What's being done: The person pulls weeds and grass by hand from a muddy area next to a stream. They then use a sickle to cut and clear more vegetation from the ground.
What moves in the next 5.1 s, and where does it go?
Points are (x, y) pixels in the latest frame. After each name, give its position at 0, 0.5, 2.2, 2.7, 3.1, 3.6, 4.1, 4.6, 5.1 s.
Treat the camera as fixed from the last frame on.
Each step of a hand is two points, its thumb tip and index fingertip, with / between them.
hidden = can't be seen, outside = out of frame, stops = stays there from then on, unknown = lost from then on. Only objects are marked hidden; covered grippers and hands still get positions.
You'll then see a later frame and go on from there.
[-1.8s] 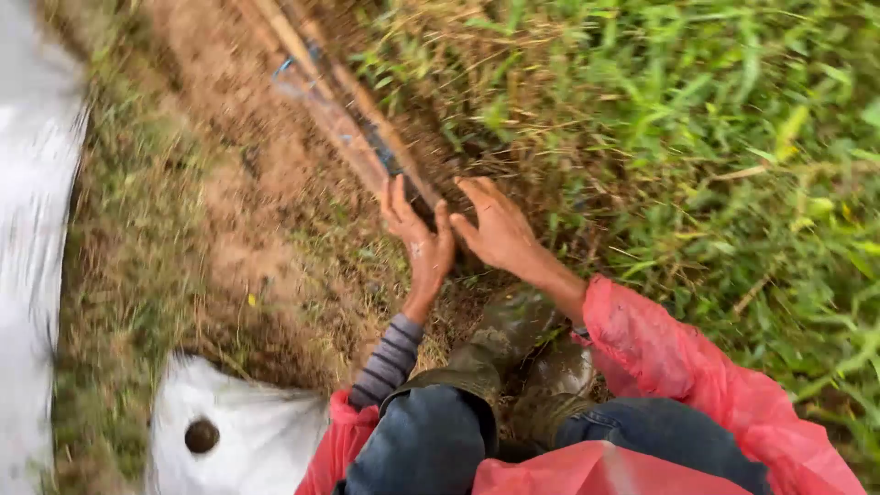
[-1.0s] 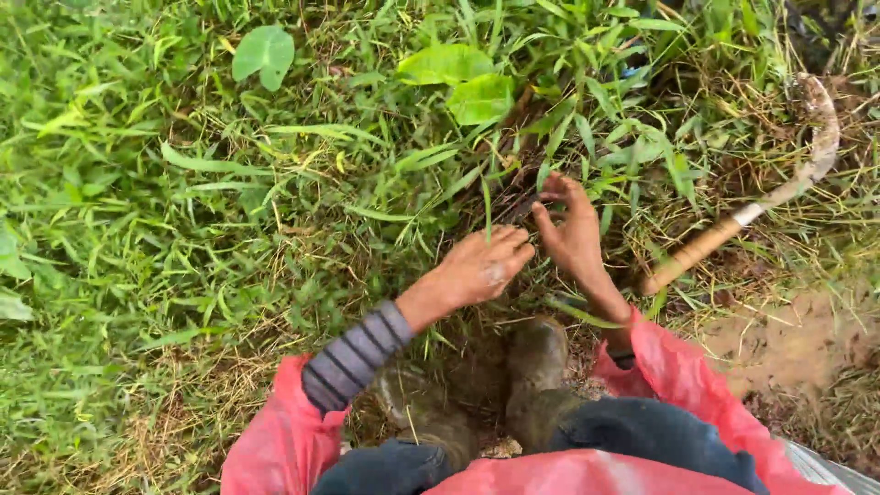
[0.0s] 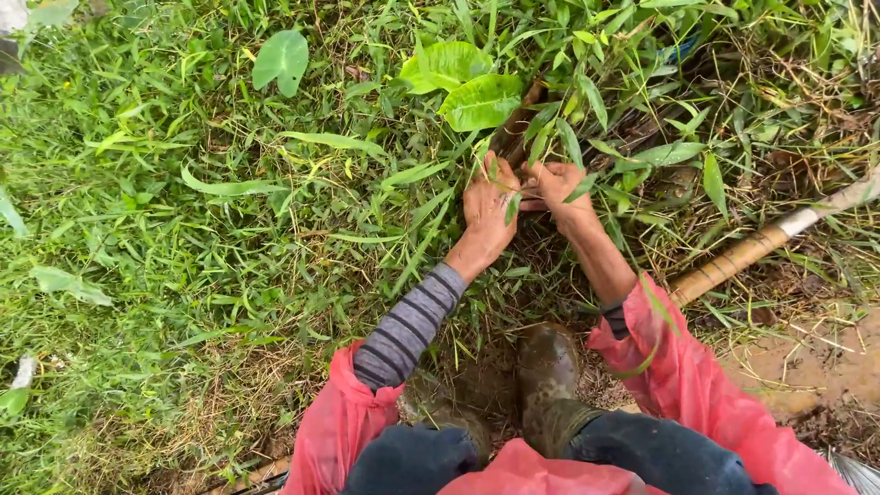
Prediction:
bunch of weathered bamboo stakes: hidden hidden (539, 169) (493, 215) (462, 238) (443, 242) (393, 284) (370, 288) (240, 267)
left hand: (509, 186)/(497, 164) (514, 214)/(502, 165) (459, 303)/(471, 254) (405, 358)/(400, 323) (344, 387)/(353, 349) (359, 336)/(352, 302) (345, 343)/(335, 337) (247, 411)/(244, 385) (232, 406)/(237, 390)
right hand: (516, 160)/(520, 176) (518, 157)/(532, 165) (537, 230)/(537, 219) (439, 263)/(474, 252) (382, 290)/(421, 270) (427, 229)/(440, 233) (387, 262)/(394, 270) (307, 331)/(317, 314) (229, 312)/(238, 282)

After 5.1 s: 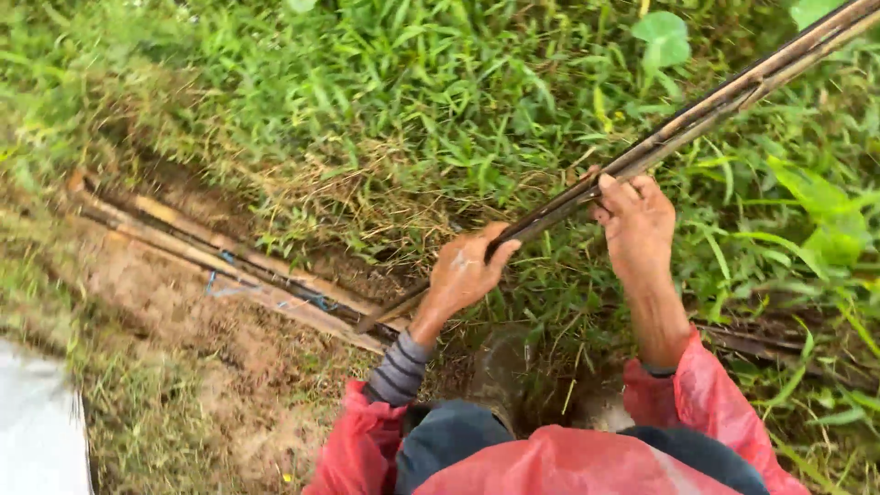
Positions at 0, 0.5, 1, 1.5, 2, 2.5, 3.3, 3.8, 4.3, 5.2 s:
bunch of weathered bamboo stakes: (626, 165) (481, 134) (309, 250) (278, 295) (266, 287) (247, 303) (260, 302) (260, 302) hidden hidden
left hand: (514, 247)/(510, 237) (458, 269)/(455, 251) (320, 312)/(309, 294) (317, 325)/(299, 324) (351, 312)/(308, 342) (342, 334)/(320, 348) (357, 313)/(301, 334) (629, 289)/(637, 270) (761, 405)/(779, 414) (754, 299)/(800, 292)
right hand: (599, 188)/(612, 173) (461, 254)/(470, 218) (394, 360)/(387, 336) (380, 340)/(369, 318) (387, 346)/(382, 315) (380, 389)/(366, 341) (393, 363)/(392, 322) (582, 319)/(587, 293) (813, 389)/(818, 383) (767, 352)/(756, 353)

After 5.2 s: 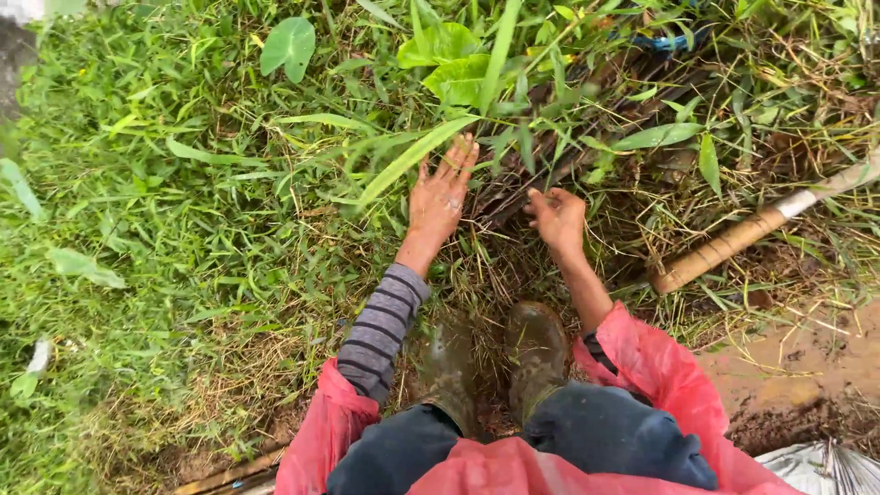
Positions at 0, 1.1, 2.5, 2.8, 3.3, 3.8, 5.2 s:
pair of dark bamboo stakes: hidden hidden (649, 214) (613, 238) (609, 220) (597, 236) hidden
left hand: (460, 184)/(478, 145) (555, 229)/(569, 188) (601, 207)/(597, 204) (650, 222)/(616, 180) (540, 248)/(538, 254) (609, 192)/(611, 190) (563, 240)/(563, 236)
right hand: (533, 194)/(537, 197) (659, 180)/(674, 189) (601, 261)/(588, 276) (559, 294)/(559, 318) (578, 272)/(556, 284) (571, 275)/(545, 289) (616, 245)/(599, 251)

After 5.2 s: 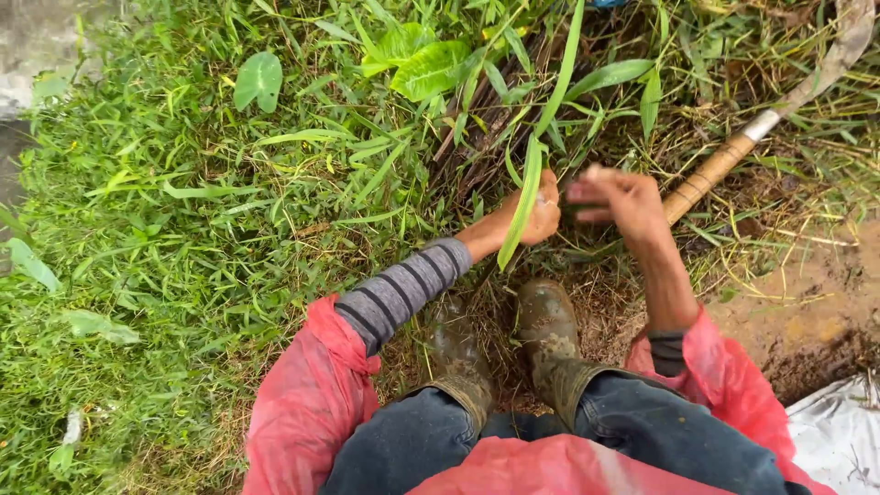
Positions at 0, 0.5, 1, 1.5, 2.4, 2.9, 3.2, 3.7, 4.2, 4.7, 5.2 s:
pair of dark bamboo stakes: hidden (488, 149) (426, 186) (371, 236) (294, 400) outside outside outside outside outside outside
left hand: (545, 195)/(545, 192) (381, 242)/(384, 263) (329, 277)/(337, 240) (219, 362)/(238, 311) (258, 464)/(248, 440) (323, 473)/(319, 461) (341, 494)/(342, 491) outside (357, 488)/(360, 479) outside (375, 341)/(367, 331)
right hand: (591, 179)/(578, 191) (470, 182)/(478, 182) (503, 168)/(497, 118) (431, 190)/(414, 184) (357, 323)/(350, 303) (351, 445)/(342, 429) (369, 490)/(356, 458) outside (357, 484)/(339, 482) (343, 467)/(326, 466) (388, 323)/(369, 318)

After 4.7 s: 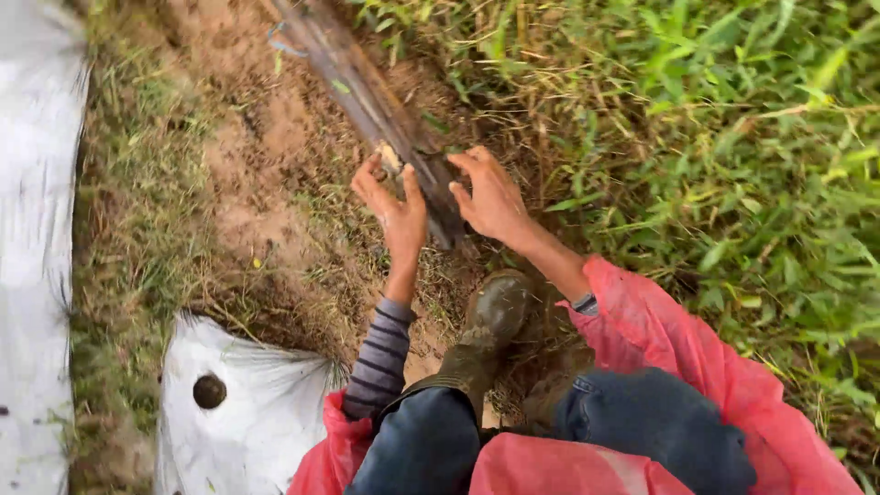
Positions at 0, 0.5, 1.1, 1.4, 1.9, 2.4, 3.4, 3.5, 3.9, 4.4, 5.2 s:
clump of grass and weeds: hidden (780, 284) (716, 286) (703, 264) (716, 261) (753, 273) (772, 217) (761, 211) (748, 198) (762, 221) (816, 323)
left hand: (409, 170)/(380, 156) (718, 323)/(732, 313) (706, 342)/(696, 326) (688, 270)/(688, 251) (675, 288)/(692, 277) (747, 298)/(777, 319) (732, 259)/(732, 271) (715, 250)/(726, 261) (699, 243)/(727, 253) (734, 296)/(739, 271) (753, 345)/(806, 377)
right hand: (456, 184)/(452, 156) (715, 321)/(725, 298) (791, 418)/(798, 409) (744, 382)/(757, 373) (779, 362)/(775, 355) (768, 396)/(795, 400) (835, 397)/(842, 401) (810, 408)/(808, 407) (797, 395)/(797, 389) (810, 385)/(788, 389) outside

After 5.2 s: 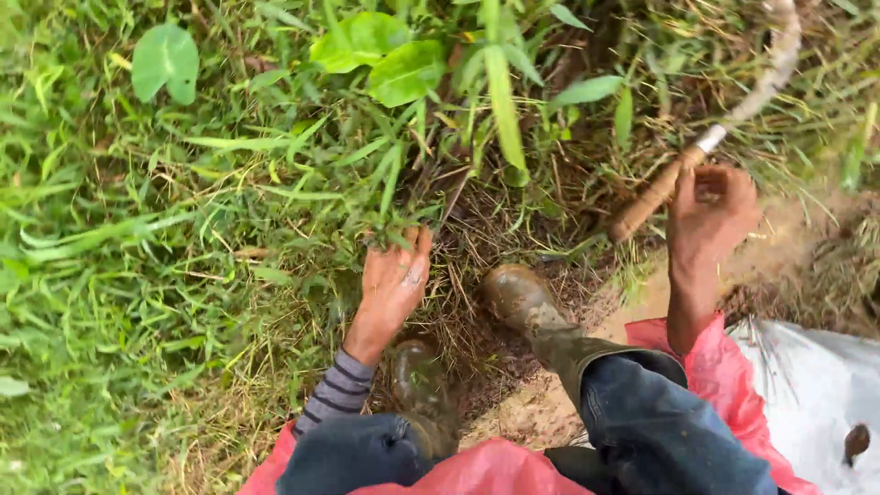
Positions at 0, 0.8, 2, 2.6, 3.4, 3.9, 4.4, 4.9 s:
sickle with wooden handle: (711, 139) (831, 183) (546, 363) (547, 379) (536, 394) (523, 401) (539, 383) (562, 341)
clump of grass and weeds: (385, 220) (412, 237) hidden hidden hidden hidden hidden hidden
left hand: (414, 268)/(430, 237) (430, 278)/(460, 261) (445, 337)/(469, 308) (439, 327)/(454, 320) (432, 319)/(437, 317) (415, 321)/(433, 317) (418, 333)/(421, 329) (390, 341)/(409, 335)
right hand: (673, 163)/(685, 172) (744, 273)/(772, 253) (539, 404)/(538, 409) (534, 415)/(530, 418) (526, 436)/(526, 445) (521, 435)/(518, 446) (528, 423)/(526, 433) (527, 388)/(523, 392)

